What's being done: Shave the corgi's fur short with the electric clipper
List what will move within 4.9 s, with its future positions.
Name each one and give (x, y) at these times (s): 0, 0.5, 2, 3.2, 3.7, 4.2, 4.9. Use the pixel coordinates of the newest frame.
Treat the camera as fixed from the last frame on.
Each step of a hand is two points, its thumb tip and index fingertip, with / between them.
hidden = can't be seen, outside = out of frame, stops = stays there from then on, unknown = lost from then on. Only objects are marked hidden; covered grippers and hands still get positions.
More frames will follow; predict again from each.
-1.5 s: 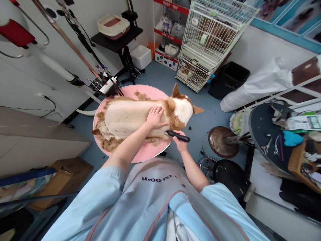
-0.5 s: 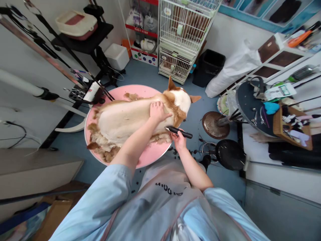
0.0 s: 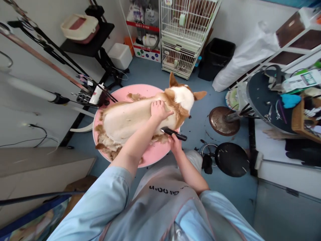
black and white electric clipper: (174, 134) (166, 135) (170, 135) (167, 134) (171, 133) (161, 135) hidden
left hand: (173, 111)/(163, 102) (172, 108)/(165, 100) (173, 108)/(164, 101) (164, 114)/(155, 103) stops
right hand: (173, 134)/(174, 131) (165, 135)/(167, 132) (170, 135)/(173, 133) (166, 134)/(169, 130) (165, 134)/(168, 130) (156, 139)/(158, 134) unknown

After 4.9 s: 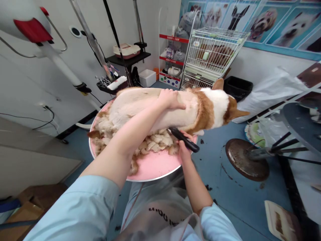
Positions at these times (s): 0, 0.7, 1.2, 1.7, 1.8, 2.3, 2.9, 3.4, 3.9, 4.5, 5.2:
black and white electric clipper: hidden hidden (202, 138) (208, 139) (201, 136) (193, 137) (182, 139) (178, 140) (176, 142) (171, 140) (171, 132)
left hand: (186, 108)/(177, 96) (187, 107)/(177, 95) (186, 108)/(176, 96) (187, 109)/(176, 95) (187, 109)/(176, 95) (187, 107)/(176, 94) (188, 108)/(176, 93) (188, 107)/(177, 94) (188, 107)/(177, 95) (153, 128)/(153, 102) (157, 110)/(152, 91)

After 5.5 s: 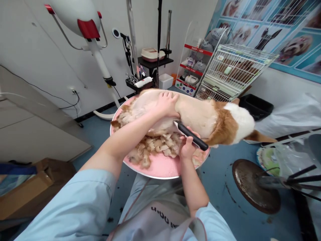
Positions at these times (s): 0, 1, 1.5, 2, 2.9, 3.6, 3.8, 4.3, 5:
black and white electric clipper: (191, 135) (171, 136) (170, 136) (165, 138) (154, 141) (152, 142) (189, 150) (241, 112) (226, 100)
left hand: (178, 116)/(178, 95) (178, 117)/(178, 96) (178, 118)/(177, 97) (178, 118)/(178, 98) (177, 119)/(177, 98) (176, 124)/(175, 100) (174, 131)/(174, 105) (191, 129)/(191, 111) (190, 125)/(185, 109)
right hand: (188, 135)/(189, 134) (165, 136)/(172, 131) (162, 135)/(169, 130) unknown

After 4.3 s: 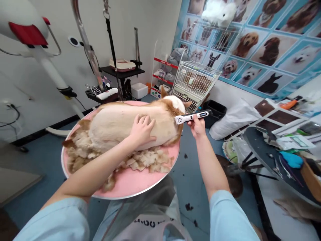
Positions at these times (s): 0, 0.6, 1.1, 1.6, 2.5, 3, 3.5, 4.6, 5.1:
black and white electric clipper: (192, 117) (181, 108) (180, 107) (175, 106) (173, 98) (178, 101) (176, 104) (171, 101) (185, 102)
left hand: (155, 137)/(154, 120) (154, 133)/(149, 118) (154, 133)/(149, 118) (155, 133)/(151, 117) (165, 118)/(156, 113) (164, 119)/(155, 114) (165, 121)/(155, 114) (162, 124)/(150, 119) (162, 123)/(153, 122)
right hand: (191, 115)/(192, 116) (181, 104)/(179, 108) (178, 104)/(176, 108) (173, 106)/(172, 109) (174, 97)/(171, 98) (176, 102)/(174, 102) (173, 104)/(171, 105) (168, 100)/(167, 101) (184, 103)/(182, 102)

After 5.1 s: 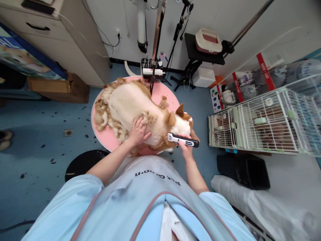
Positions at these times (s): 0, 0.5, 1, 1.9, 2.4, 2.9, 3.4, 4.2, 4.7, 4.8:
black and white electric clipper: (183, 141) (170, 144) (170, 146) (180, 146) (178, 144) (170, 148) (164, 149) (185, 147) (180, 126) (178, 124)
left hand: (150, 132)/(148, 124) (149, 132)/(147, 123) (149, 132)/(147, 122) (149, 130)/(147, 121) (149, 130)/(147, 119) (149, 130)/(147, 119) (148, 130)/(148, 120) (158, 137)/(160, 126) (158, 137)/(159, 129) (158, 136)/(158, 128)
right hand: (179, 140)/(182, 137) (165, 146)/(168, 140) (166, 150)/(168, 142) (175, 148)/(176, 143) (172, 147)/(174, 142) (164, 152)/(167, 145) (163, 150)/(166, 145) (182, 144)/(184, 141) (177, 124)/(177, 123) (175, 120)/(174, 120)

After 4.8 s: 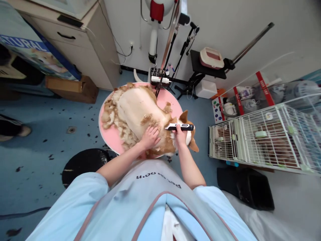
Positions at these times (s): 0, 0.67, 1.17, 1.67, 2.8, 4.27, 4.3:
black and white electric clipper: (180, 127) (184, 139) (189, 141) (181, 142) (182, 143) (180, 149) (180, 150)
right hand: (177, 123)/(176, 124) (181, 140)/(183, 137) (185, 142)/(187, 138) (178, 145)/(179, 140) (180, 143)/(181, 139) (176, 150)/(179, 147) (175, 151)/(178, 147)

